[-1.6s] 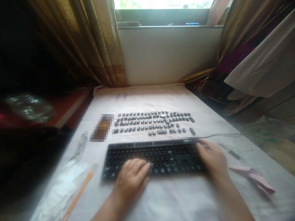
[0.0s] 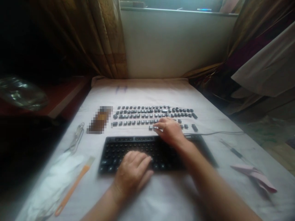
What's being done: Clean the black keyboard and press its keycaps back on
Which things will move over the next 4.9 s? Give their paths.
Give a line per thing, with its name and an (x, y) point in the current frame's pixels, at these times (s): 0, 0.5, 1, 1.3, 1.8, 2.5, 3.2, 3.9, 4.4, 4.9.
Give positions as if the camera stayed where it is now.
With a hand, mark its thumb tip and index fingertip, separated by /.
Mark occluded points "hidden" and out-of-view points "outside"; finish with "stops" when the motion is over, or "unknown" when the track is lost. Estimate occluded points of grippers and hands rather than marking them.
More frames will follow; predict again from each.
small black keycap: (151, 128) (150, 128) (152, 125) (158, 154) (156, 161) (157, 159) (157, 160) (162, 166) stops
left hand: (150, 168)/(151, 158) (149, 167)/(151, 158) (149, 167)/(150, 158) (152, 173)/(156, 168) (154, 173)/(157, 163) (154, 171)/(157, 162) (155, 170)/(158, 162) (155, 170)/(158, 162) (155, 170)/(157, 163) (155, 170)/(157, 160)
right hand: (155, 128)/(153, 126) (151, 128)/(151, 128) (152, 125)/(151, 126) (160, 154)/(157, 153) (160, 161)/(156, 160) (161, 159)/(158, 157) (162, 159)/(156, 158) (167, 156)/(161, 155) (169, 154)/(167, 154) (170, 152)/(168, 152)

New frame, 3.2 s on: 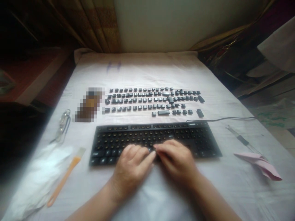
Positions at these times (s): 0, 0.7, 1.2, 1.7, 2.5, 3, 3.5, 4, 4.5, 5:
small black keycap: (155, 151) (161, 155) stops
small black keycap: (154, 114) (154, 114) (154, 114) (154, 114) (154, 113) (164, 120) (162, 150) stops
right hand: (161, 150)/(154, 150) (166, 147)/(160, 147) (169, 145)/(167, 146) (170, 143)/(168, 144) (155, 115)/(153, 112) (165, 120)/(163, 118) (165, 149)/(162, 147) (163, 149)/(159, 148) stops

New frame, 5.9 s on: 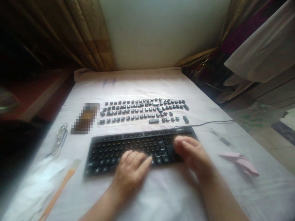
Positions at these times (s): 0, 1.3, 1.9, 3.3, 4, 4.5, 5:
left hand: (147, 166)/(152, 159) (141, 168)/(145, 157) (143, 166)/(146, 155) (139, 180)/(142, 160) (120, 176)/(125, 157) (92, 141)/(97, 134) (93, 142)/(99, 139)
right hand: (178, 142)/(176, 143) (205, 129)/(205, 129) (198, 127)/(198, 127) (198, 130)/(201, 129) (199, 129)/(198, 129) (163, 123)/(159, 121) (157, 123)/(155, 121)

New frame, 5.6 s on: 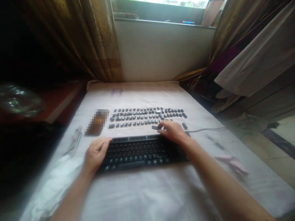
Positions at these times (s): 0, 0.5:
long black keycap: (156, 128) (162, 154)
left hand: (108, 142)/(111, 140) (139, 158)/(143, 152)
right hand: (159, 130)/(158, 128) (167, 156)/(163, 154)

